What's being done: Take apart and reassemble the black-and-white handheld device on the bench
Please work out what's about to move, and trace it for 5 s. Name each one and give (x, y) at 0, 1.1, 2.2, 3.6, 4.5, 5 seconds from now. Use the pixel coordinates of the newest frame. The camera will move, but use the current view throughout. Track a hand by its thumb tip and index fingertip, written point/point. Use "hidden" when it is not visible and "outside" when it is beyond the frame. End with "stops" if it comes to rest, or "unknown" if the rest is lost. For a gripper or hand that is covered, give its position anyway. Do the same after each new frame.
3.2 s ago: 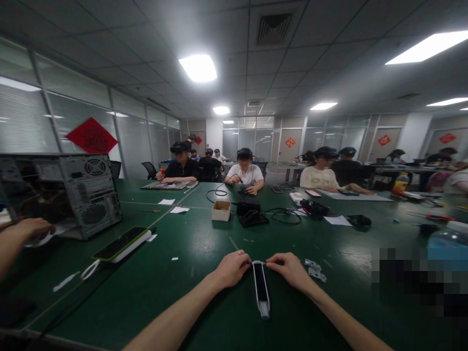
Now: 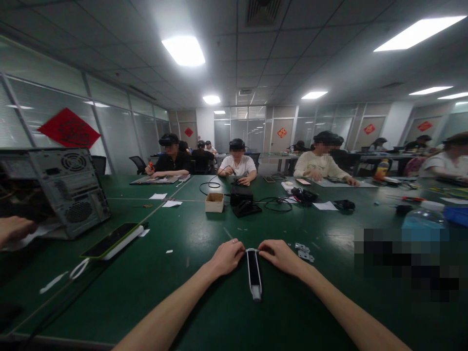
right hand: (260, 252)/(257, 252) (258, 253)/(256, 252) (291, 259)/(288, 260) (262, 248)/(261, 247) (267, 243)/(265, 245) (288, 258)/(287, 258)

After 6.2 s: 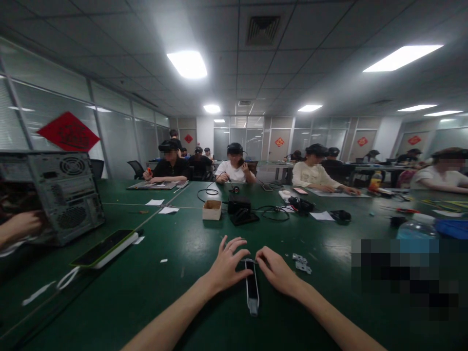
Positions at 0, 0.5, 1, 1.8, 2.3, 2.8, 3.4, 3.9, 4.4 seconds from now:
left hand: (250, 273)/(251, 255) (250, 265)/(252, 262) (236, 260)/(238, 260) (240, 262)/(241, 262) (239, 263)/(240, 263) (239, 261)/(240, 261) (241, 264)/(241, 262) (240, 264)/(242, 260) (240, 260)/(244, 257)
right hand: (258, 258)/(257, 262) (252, 261)/(252, 267) (263, 261)/(263, 263) (262, 264)/(260, 263) (261, 261)/(257, 261) (261, 262)/(259, 264) (269, 253)/(265, 253) (273, 256)/(269, 258) (271, 252)/(268, 254)

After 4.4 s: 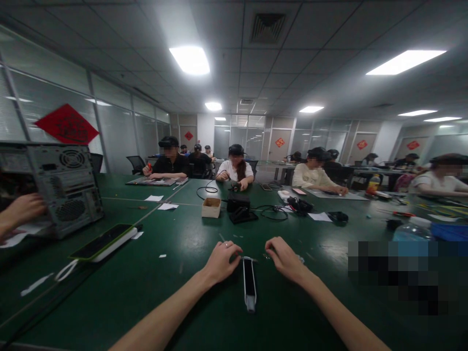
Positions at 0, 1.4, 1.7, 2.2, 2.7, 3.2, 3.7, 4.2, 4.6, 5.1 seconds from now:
right hand: (269, 251)/(266, 253) (260, 261)/(258, 262) (259, 261)/(256, 264) (261, 260)/(258, 260) (280, 251)/(277, 252) (274, 256)/(272, 258) (276, 252)/(272, 252) (276, 257)/(275, 259) (278, 257)/(280, 259) (279, 255)/(279, 258)

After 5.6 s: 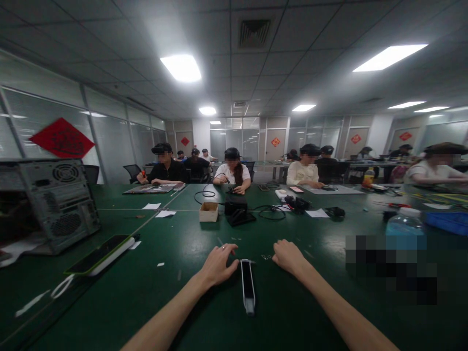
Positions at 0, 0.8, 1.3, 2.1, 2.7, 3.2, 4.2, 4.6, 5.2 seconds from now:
left hand: (238, 261)/(238, 249) (243, 264)/(245, 261) (232, 263)/(234, 261) (236, 264)/(238, 262) stops
right hand: (277, 254)/(278, 254) (248, 262)/(246, 265) (259, 257)/(258, 260) (257, 263)/(256, 266) (256, 263)/(256, 265) (290, 244)/(288, 246) (268, 258)/(267, 260) (270, 258)/(267, 261) (274, 262)/(273, 265)

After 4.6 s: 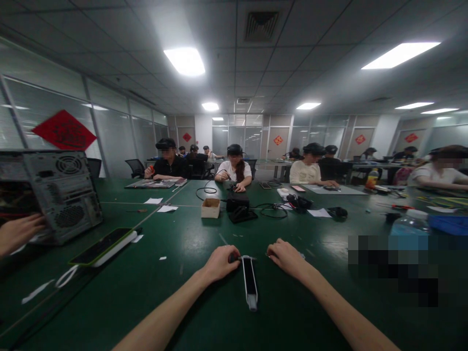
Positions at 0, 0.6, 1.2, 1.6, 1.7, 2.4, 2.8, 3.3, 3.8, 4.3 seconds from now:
left hand: (239, 262)/(239, 258) (239, 262)/(240, 258) (239, 256)/(241, 246) (250, 265)/(249, 259) (250, 263)/(248, 260) (240, 254)/(242, 256) (237, 258)/(239, 260) (236, 259)/(239, 261) (236, 258)/(240, 259) (237, 257)/(238, 257)
right hand: (272, 256)/(268, 258) (275, 259)/(274, 262) (272, 254)/(272, 256) (252, 260)/(252, 264) (250, 260)/(250, 264) (254, 257)/(253, 259) stops

